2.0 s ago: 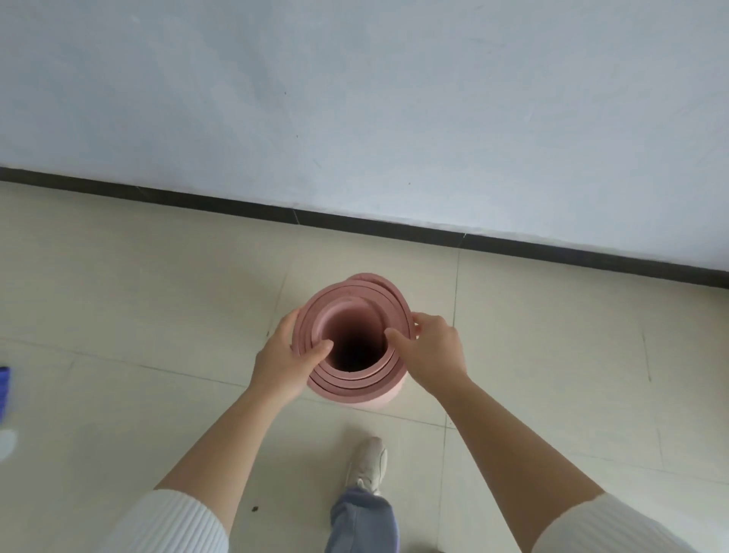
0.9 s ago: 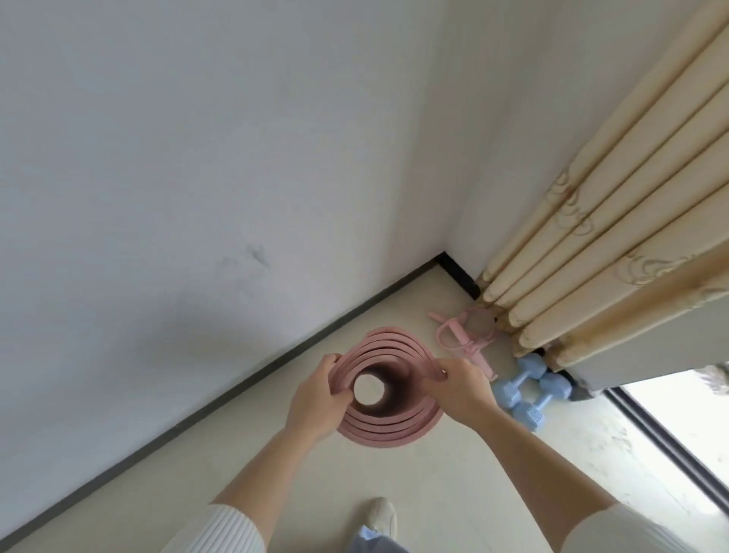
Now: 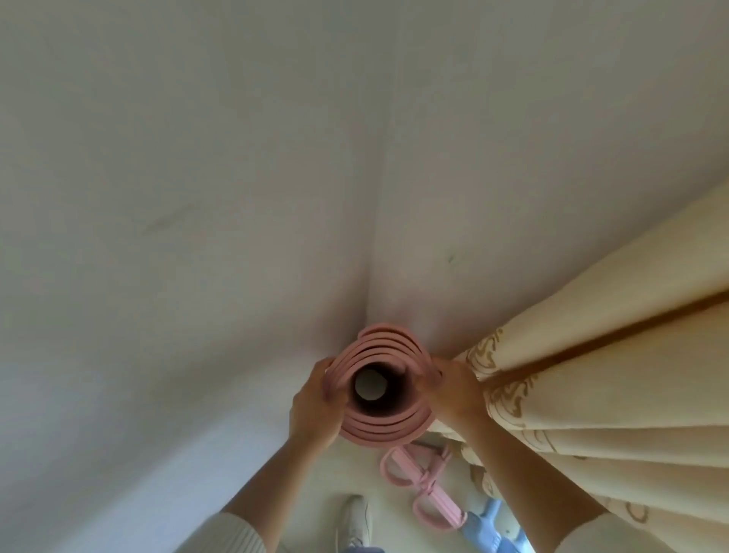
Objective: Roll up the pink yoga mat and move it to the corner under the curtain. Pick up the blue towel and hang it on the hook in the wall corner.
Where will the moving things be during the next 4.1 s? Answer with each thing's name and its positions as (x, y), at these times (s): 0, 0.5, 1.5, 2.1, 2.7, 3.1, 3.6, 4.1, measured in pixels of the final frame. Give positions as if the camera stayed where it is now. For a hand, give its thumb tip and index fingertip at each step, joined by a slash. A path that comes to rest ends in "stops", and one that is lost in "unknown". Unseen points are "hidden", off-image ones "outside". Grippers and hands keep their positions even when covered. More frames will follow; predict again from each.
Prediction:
rolled pink yoga mat: (383, 385) (379, 367) (383, 331) stops
left hand: (346, 383)/(342, 362) (358, 348)/(340, 328) outside unknown
right hand: (418, 372)/(419, 384) (402, 358)/(404, 346) outside unknown

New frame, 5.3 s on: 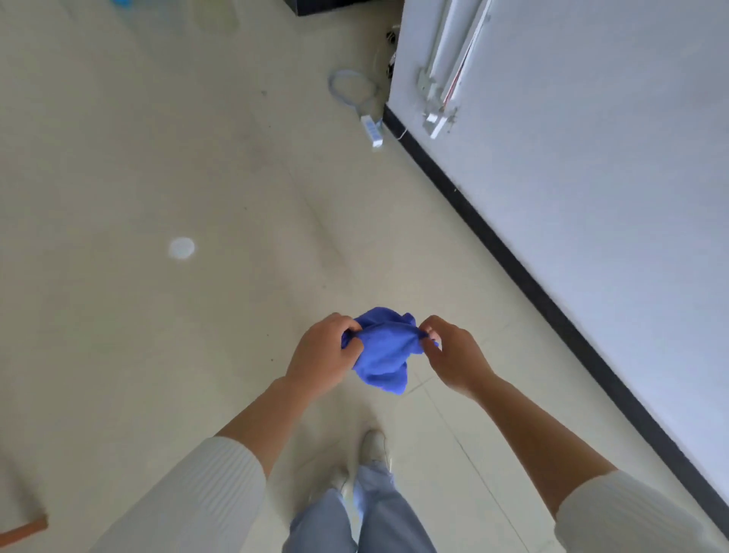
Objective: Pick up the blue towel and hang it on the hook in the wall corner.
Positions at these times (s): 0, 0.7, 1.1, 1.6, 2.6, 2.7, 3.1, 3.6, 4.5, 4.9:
blue towel: (385, 345) (625, 476) outside hidden hidden hidden hidden hidden hidden hidden
left hand: (353, 343)/(361, 344) outside unknown
right hand: (427, 339)/(418, 343) outside unknown

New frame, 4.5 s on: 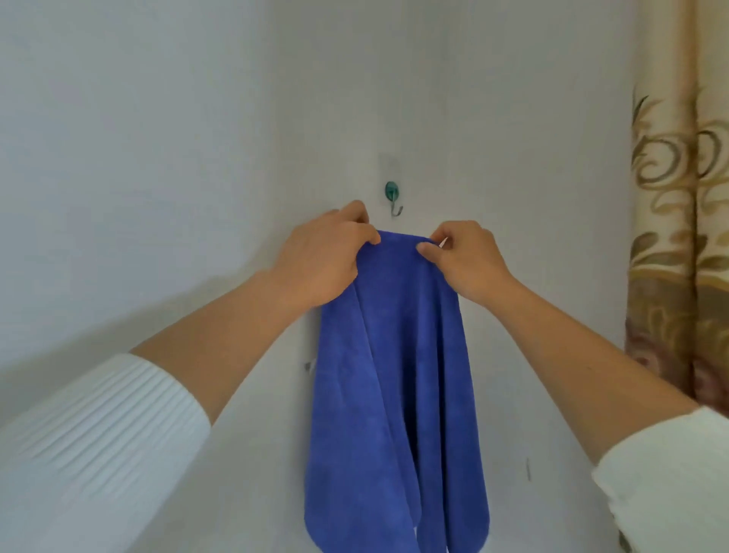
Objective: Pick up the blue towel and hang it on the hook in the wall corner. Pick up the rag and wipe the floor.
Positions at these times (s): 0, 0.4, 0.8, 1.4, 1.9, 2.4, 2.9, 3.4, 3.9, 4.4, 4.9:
blue towel: (395, 393) (377, 350) (375, 370) (379, 408) (379, 408) hidden hidden hidden hidden hidden hidden
left hand: (343, 246)/(378, 232) (362, 203)/(365, 203) (396, 255)/(396, 253) (320, 347)/(318, 305) unknown
right hand: (421, 242)/(426, 249) (423, 194)/(422, 198) (410, 246)/(408, 245) (384, 293)/(386, 278) unknown

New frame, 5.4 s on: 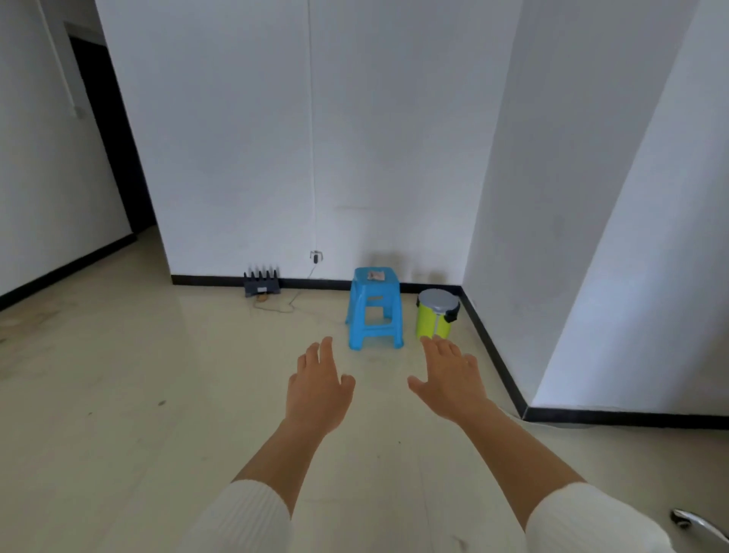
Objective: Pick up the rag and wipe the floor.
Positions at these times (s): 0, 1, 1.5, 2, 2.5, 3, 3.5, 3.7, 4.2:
small gray rag: (376, 275) (376, 275) (376, 275) (376, 275) (375, 275) (369, 257) (353, 260) (342, 267) (364, 352)
left hand: (345, 372)/(327, 335) (365, 240)/(356, 230) (369, 249)/(361, 246) (369, 266)/(362, 271) (370, 284)/(363, 278) (356, 266)/(347, 262) (346, 266)/(331, 264) (345, 277)/(329, 277) (390, 378)/(375, 392)
right hand: (410, 372)/(424, 332) (393, 240)/(399, 233) (390, 247)/(394, 245) (380, 271)/(383, 273) (380, 277)/(381, 276) (369, 258)/(370, 257) (349, 258)/(352, 258) (339, 262)/(341, 264) (359, 353)/(364, 343)

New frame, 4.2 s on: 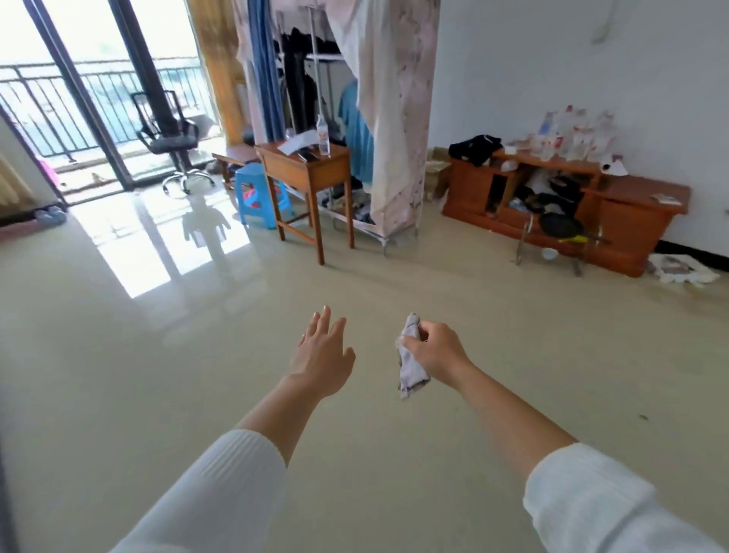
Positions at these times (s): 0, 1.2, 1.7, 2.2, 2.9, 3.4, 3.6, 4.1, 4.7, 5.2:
small gray rag: (411, 357) (143, 186) (114, 162) (96, 140) (52, 134) (36, 139) (25, 151) (21, 193) (33, 251) (33, 260)
left hand: (351, 343)/(341, 310) (102, 187)/(92, 178) (83, 165)/(73, 159) (66, 145)/(56, 142) (28, 142)/(18, 142) (17, 153)/(7, 156) (10, 163)/(0, 168) (13, 204)/(4, 208) (39, 262)/(31, 267) (33, 267)/(26, 274)
right hand: (405, 340)/(416, 350) (137, 180)/(142, 180) (108, 156)/(113, 158) (93, 136)/(98, 136) (50, 132)/(52, 132) (33, 138)/(37, 139) (23, 149)/(26, 148) (17, 192)/(24, 192) (30, 249)/(29, 251) (36, 260)/(28, 264)

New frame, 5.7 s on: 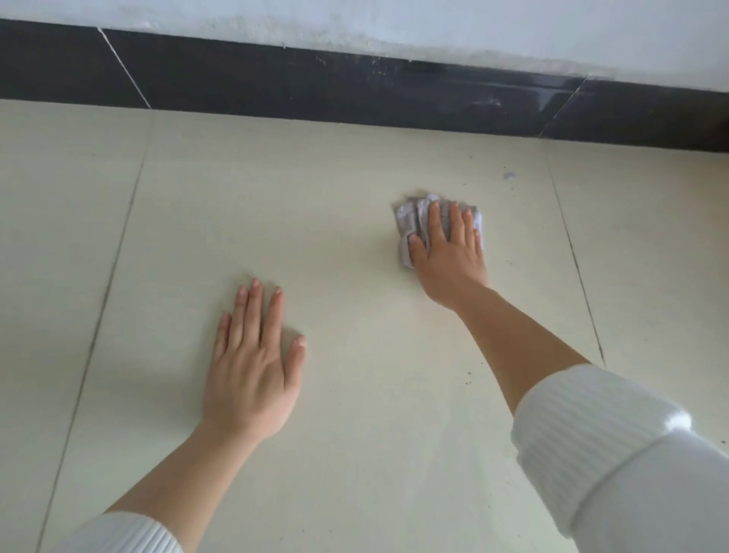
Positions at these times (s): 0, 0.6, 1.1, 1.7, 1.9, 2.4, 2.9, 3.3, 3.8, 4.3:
small gray rag: (436, 230) (392, 331) (318, 322) (355, 201) (274, 230) (352, 218) (316, 420) (350, 407) (430, 408) (428, 491)
left hand: (294, 337)/(271, 294) (227, 362)/(189, 317) (226, 365)/(193, 311) (224, 363)/(190, 308) (227, 364)/(196, 311) (216, 369)/(181, 308) (233, 366)/(195, 313) (193, 522)/(175, 439) (185, 535)/(163, 445) (202, 512)/(172, 439)
right hand: (416, 236)/(434, 204) (395, 347)/(386, 309) (296, 360)/(286, 317) (322, 216)/(343, 180) (253, 258)/(260, 214) (328, 235)/(354, 198) (283, 459)/(293, 425) (350, 450)/(351, 398) (433, 432)/(440, 409) (434, 500)/(446, 488)

